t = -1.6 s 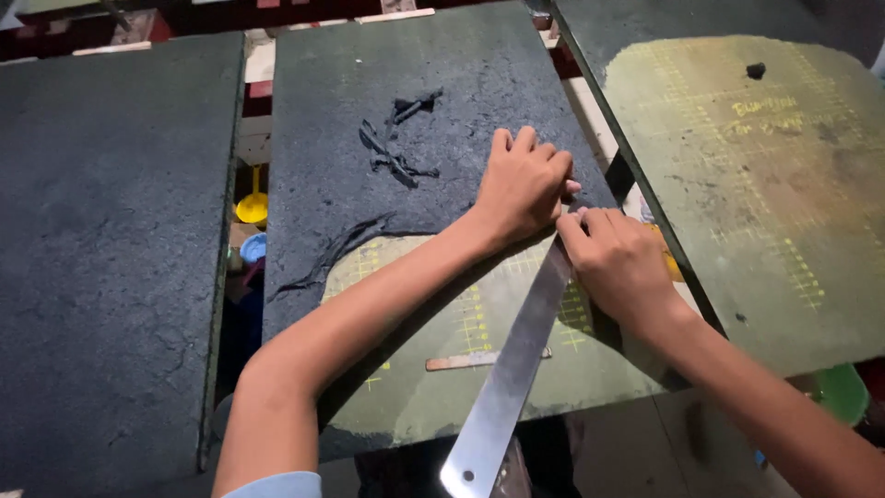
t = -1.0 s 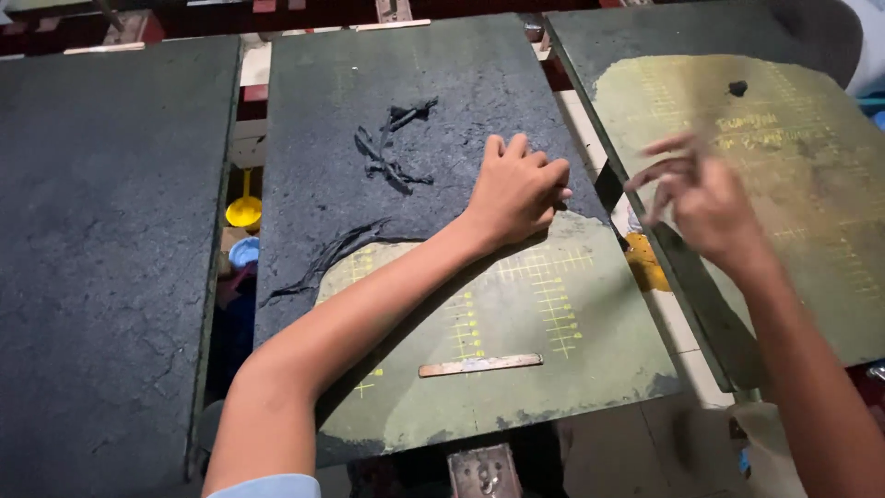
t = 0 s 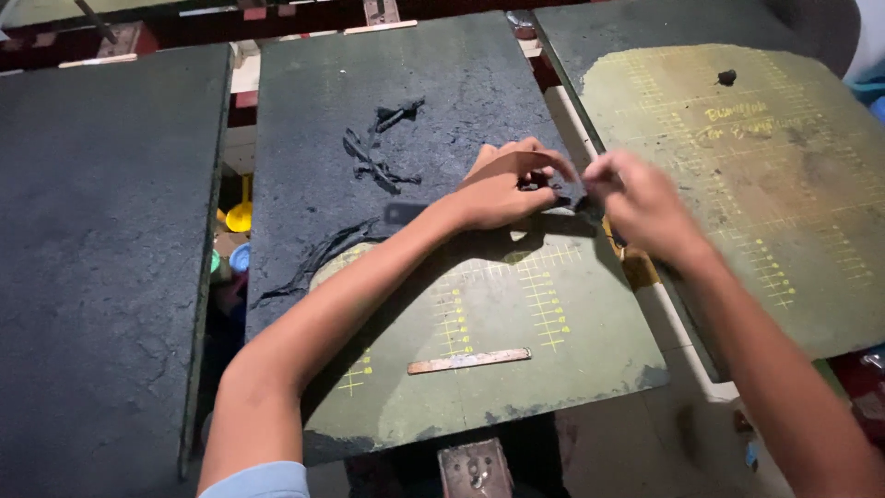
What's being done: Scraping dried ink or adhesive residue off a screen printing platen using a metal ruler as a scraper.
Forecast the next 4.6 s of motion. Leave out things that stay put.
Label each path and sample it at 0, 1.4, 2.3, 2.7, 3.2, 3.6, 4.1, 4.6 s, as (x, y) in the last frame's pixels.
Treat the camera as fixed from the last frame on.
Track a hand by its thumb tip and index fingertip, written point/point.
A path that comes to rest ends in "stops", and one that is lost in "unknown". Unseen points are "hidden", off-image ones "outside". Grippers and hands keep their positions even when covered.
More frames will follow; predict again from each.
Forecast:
long steel ruler: (608, 228) (695, 85) (690, 85) (688, 83) (687, 83) (683, 80) (682, 86) (696, 74)
rolled strip of peeled black residue: (442, 225) (506, 205) (493, 215) (497, 213) (496, 211) (496, 210) (508, 225) (505, 210)
left hand: (553, 195)/(570, 179) (561, 190)/(539, 190) (562, 206)/(585, 186) (568, 211)/(564, 186) (587, 185)/(564, 178) (556, 219)/(558, 204) (565, 202)/(575, 190) (597, 177)/(602, 151)
right hand: (598, 190)/(588, 181) (687, 118)/(685, 125) (684, 122)/(683, 129) (681, 126)/(681, 131) (682, 122)/(679, 128) (678, 122)/(678, 131) (677, 127)/(676, 128) (689, 123)/(686, 130)

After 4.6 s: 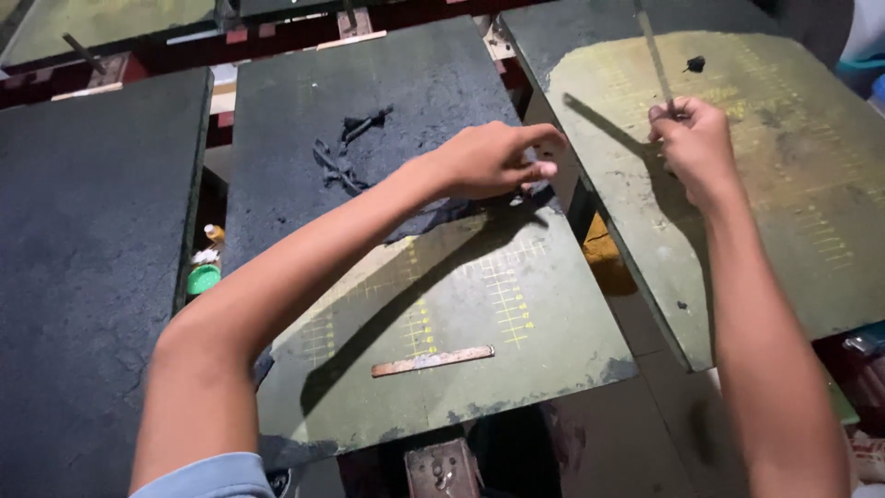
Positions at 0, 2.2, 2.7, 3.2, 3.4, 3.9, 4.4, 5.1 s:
long steel ruler: (657, 64) hidden hidden (637, 76) (613, 108) (583, 132) (590, 136) (595, 133)
rolled strip of peeled black residue: (454, 210) (197, 308) stops
left hand: (557, 173)/(565, 147) (268, 187)/(257, 195) (270, 191)/(269, 185) (285, 191)/(264, 222) (298, 212)/(298, 202) (317, 235)/(289, 222) (294, 212)/(289, 204) (300, 221)/(276, 228)

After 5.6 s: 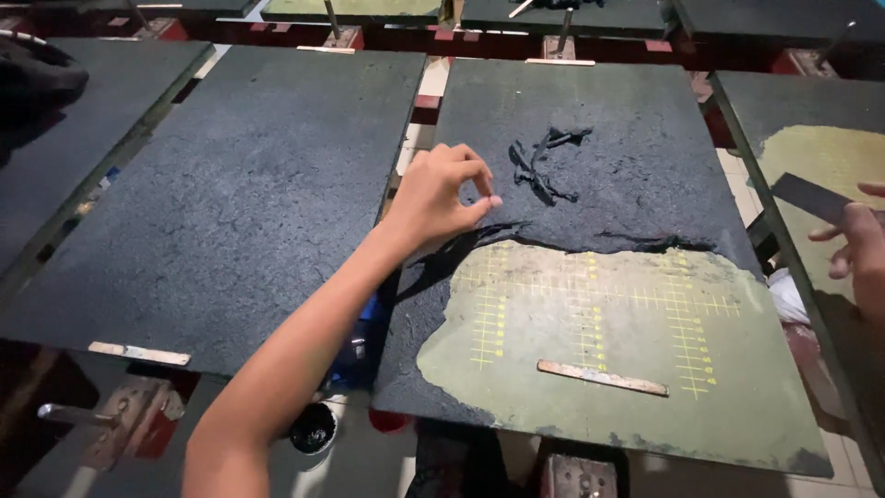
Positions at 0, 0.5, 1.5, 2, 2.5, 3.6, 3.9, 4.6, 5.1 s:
long steel ruler: (824, 205) (630, 294) (561, 308) (648, 281) (679, 208) (642, 337) (650, 327) (652, 345) (598, 384)
rolled strip of peeled black residue: (592, 245) (592, 245) (592, 245) (592, 245) (592, 245) (538, 241) (521, 234) (519, 240) (547, 241)
left hand: (498, 205)/(482, 201) (487, 217)/(489, 180) (456, 189)/(490, 164) (458, 192)/(496, 150) (491, 212)/(480, 199) (476, 235)/(462, 241) (477, 234)/(465, 240) (494, 223)/(474, 234) (505, 245)/(492, 224)
right hand: (843, 194)/(853, 181) (589, 301)/(576, 283) (531, 216)/(514, 205) (517, 210)/(512, 211) (554, 174)/(547, 170) (512, 289)/(502, 285) (533, 272)/(513, 267) (543, 273)/(531, 275) (517, 318)/(503, 312)

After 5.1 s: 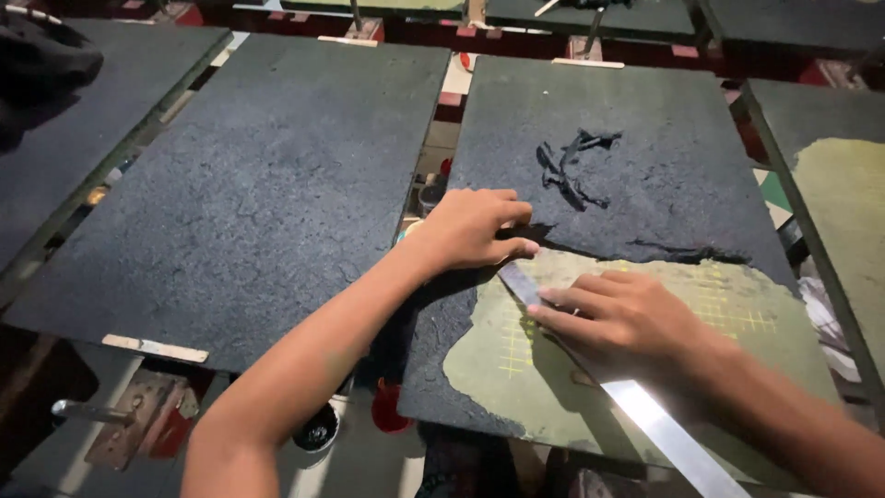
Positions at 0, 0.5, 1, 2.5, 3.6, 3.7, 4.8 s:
long steel ruler: (636, 401) (657, 388) (659, 395) (703, 363) (696, 372) (703, 365) (643, 384)
rolled strip of peeled black residue: (608, 253) (609, 250) (617, 254) (614, 250) (590, 248) (590, 247) (619, 250)
left hand: (532, 251)/(517, 229) (524, 234)/(511, 223) (533, 233)/(514, 224) (525, 237)/(504, 219) (519, 236)/(501, 226) (519, 237)/(502, 225) (527, 232)/(521, 223)
right hand: (549, 328)/(534, 321) (556, 295)/(558, 292) (558, 307)/(544, 304) (557, 312)/(535, 291) (564, 282)/(545, 275) (576, 279)/(557, 270) (572, 283)/(561, 276)

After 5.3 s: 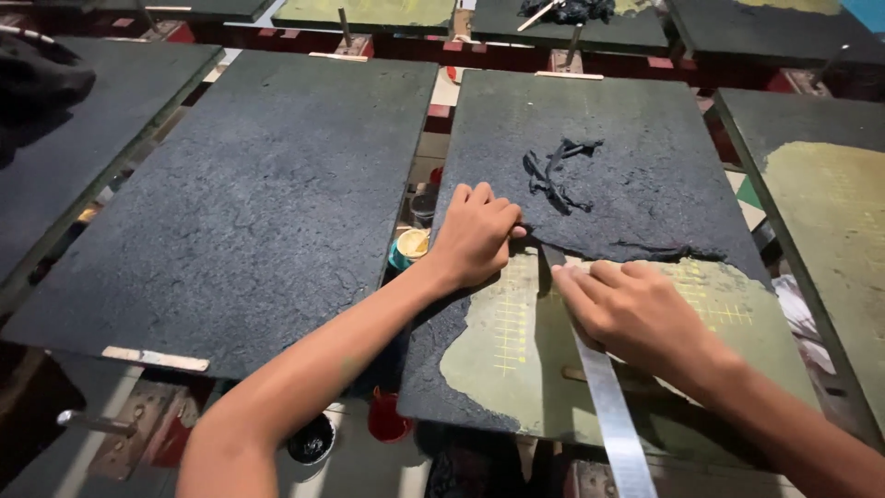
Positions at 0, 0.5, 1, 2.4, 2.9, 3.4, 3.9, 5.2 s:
long steel ruler: (602, 382) (553, 381) (536, 391) (640, 379) (678, 351) (670, 374) (703, 369) (777, 238)
rolled strip of peeled black residue: (608, 253) (611, 253) (600, 254) (616, 248) (577, 246) (591, 244) (577, 252) (589, 249)
right hand: (579, 293)/(572, 289) (549, 289)/(535, 276) (538, 293)/(533, 290) (527, 263)/(528, 267) (564, 253)/(570, 264) (552, 255)/(556, 265) (616, 267)/(622, 268) (618, 253)/(640, 263)

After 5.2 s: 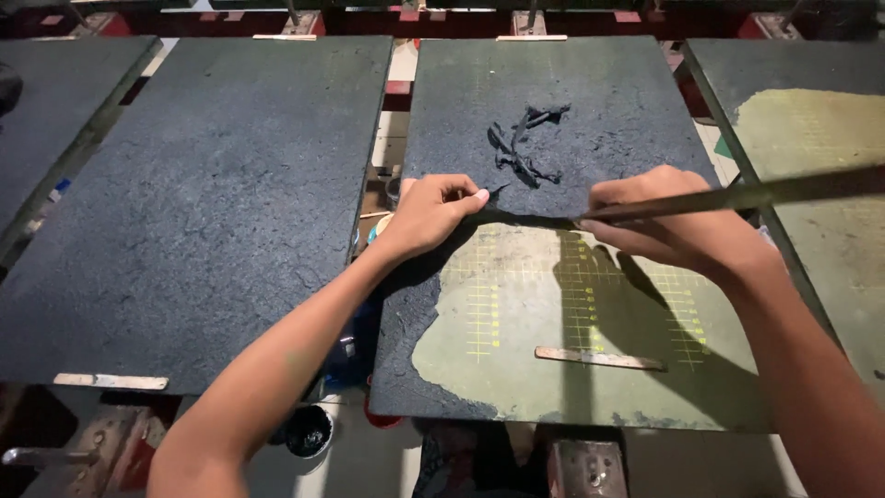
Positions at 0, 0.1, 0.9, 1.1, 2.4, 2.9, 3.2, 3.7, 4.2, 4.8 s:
long steel ruler: (747, 195) (738, 140) (664, 185) (761, 147) (834, 187) (789, 388) (774, 391) (774, 366) (763, 372) (783, 396)
rolled strip of peeled black residue: (560, 221) (560, 222) (567, 219) (573, 223) (621, 217) (626, 220) (622, 219) (615, 218) (616, 214) (623, 212)
left hand: (487, 193)/(477, 213) (486, 193)/(477, 212) (488, 199)/(479, 213) (524, 206)/(509, 175) (601, 213)/(575, 209) (605, 234)/(597, 209) (599, 223)/(593, 207) (602, 215)/(577, 205) (603, 206)/(580, 201) (605, 197)/(586, 192)
right hand: (588, 224)/(611, 233) (604, 234)/(634, 235) (633, 196)/(647, 201) (621, 232)/(635, 242) (709, 120)/(726, 119) (641, 267)/(649, 264) (612, 261)/(611, 260) (658, 250)/(644, 236) (624, 249)/(617, 236) (631, 255)/(631, 253)

